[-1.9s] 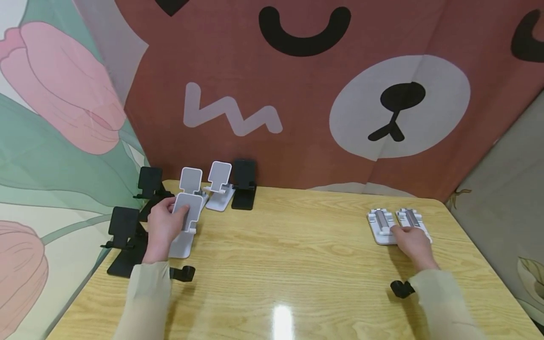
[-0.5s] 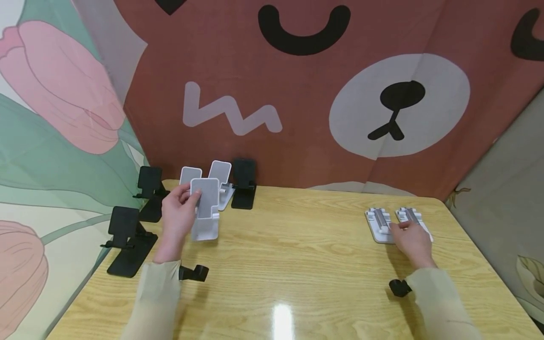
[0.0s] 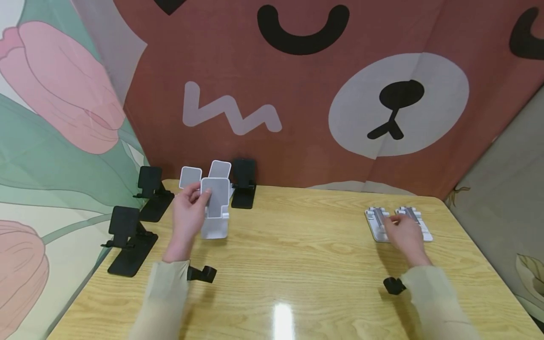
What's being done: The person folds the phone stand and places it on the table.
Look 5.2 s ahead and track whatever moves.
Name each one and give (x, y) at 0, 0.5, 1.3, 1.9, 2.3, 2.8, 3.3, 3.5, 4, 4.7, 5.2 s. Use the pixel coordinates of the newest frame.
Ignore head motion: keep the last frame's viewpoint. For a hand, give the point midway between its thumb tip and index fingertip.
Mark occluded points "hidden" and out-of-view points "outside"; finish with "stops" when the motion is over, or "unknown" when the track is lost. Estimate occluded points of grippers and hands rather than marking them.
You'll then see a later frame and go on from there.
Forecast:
white folding phone stand: (215, 209) (227, 208) (251, 212) (263, 213) (270, 214) (282, 214) stops
left hand: (208, 187) (221, 186) (247, 190) (260, 191) (266, 193) (278, 193) (283, 195) stops
right hand: (390, 220) (372, 217) (343, 219) (317, 220) (305, 226) (297, 230) (289, 230) (291, 229) (292, 227) (292, 229) (290, 232)

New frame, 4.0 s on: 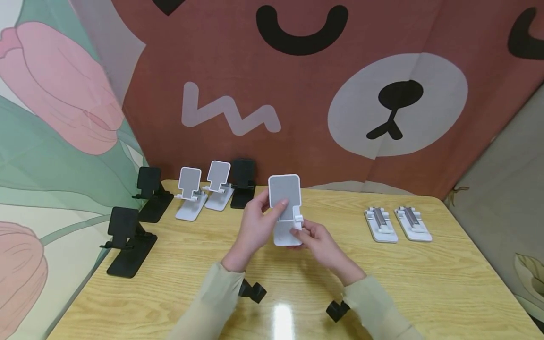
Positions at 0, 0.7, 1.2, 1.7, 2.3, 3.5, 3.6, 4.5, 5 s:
white folding phone stand: (286, 212) (287, 212) (284, 213) (281, 219) (281, 219) (289, 216) (292, 214) (296, 211) (298, 211)
left hand: (287, 196) (288, 194) (285, 195) (281, 196) (282, 194) (276, 193) (279, 199) (287, 208) (290, 211)
right hand: (291, 227) (291, 230) (289, 232) (286, 237) (287, 233) (294, 223) (296, 221) (309, 212) (308, 208)

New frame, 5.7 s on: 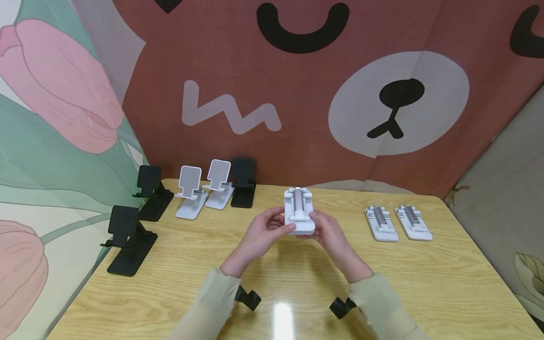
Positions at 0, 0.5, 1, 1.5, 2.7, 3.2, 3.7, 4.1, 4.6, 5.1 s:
white folding phone stand: (299, 211) (298, 211) (301, 211) (302, 211) (308, 211) (313, 211) (322, 212) (326, 211) (329, 213) (334, 213)
left hand: (293, 216) (292, 218) (289, 214) (274, 203) (195, 179) (160, 178) (122, 186) (113, 197) (117, 209) (119, 213)
right hand: (308, 214) (306, 215) (309, 213) (311, 213) (319, 212) (324, 214) (332, 214) (337, 214) (341, 216) (344, 216)

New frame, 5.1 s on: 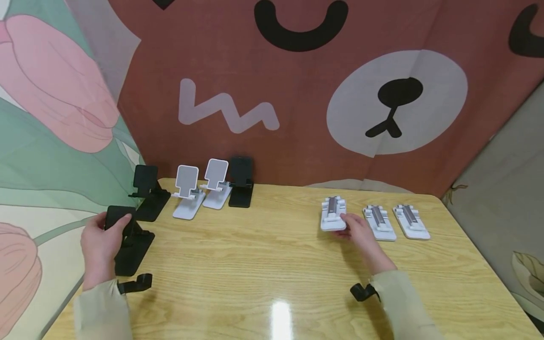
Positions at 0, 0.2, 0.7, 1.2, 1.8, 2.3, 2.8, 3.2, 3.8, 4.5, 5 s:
white folding phone stand: (333, 213) (336, 213) (339, 218) (344, 219) stops
black folding phone stand: (129, 240) (129, 239) (132, 240) (143, 234) (163, 217) (175, 212) (195, 209) (208, 209) (233, 207) (264, 208) (283, 211)
left hand: (115, 214) (117, 214) (122, 216) (133, 213) (150, 195) (166, 189) (188, 188) (202, 189) (227, 188) (256, 190) (276, 193)
right hand: (343, 216) (345, 216) (349, 220) (349, 224) (351, 227) (352, 226) (355, 222) (348, 216) (330, 213) (312, 217) (297, 224)

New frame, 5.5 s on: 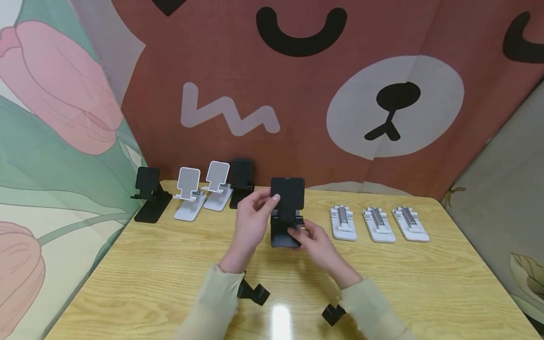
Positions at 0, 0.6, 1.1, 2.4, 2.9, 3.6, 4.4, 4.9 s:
black folding phone stand: (287, 212) (287, 210) (288, 209) (284, 213) (285, 215) (289, 215) (294, 206) (297, 207)
left hand: (280, 193) (283, 190) (288, 190) (284, 189) (276, 183) (275, 188) (291, 208) (292, 213)
right hand: (291, 226) (293, 227) (293, 226) (289, 228) (291, 228) (295, 222) (310, 203) (308, 206)

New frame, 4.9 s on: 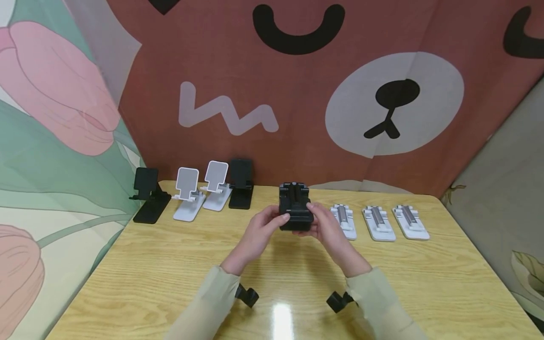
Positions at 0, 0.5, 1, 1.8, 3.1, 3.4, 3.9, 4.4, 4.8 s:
black folding phone stand: (296, 207) (297, 208) (295, 210) (303, 218) (307, 222) stops
left hand: (291, 213) (293, 220) (292, 226) (254, 180) (243, 175) (242, 179) (237, 184) (240, 181) (243, 178)
right hand: (307, 205) (308, 208) (306, 210) (315, 216) (318, 222) (320, 222) stops

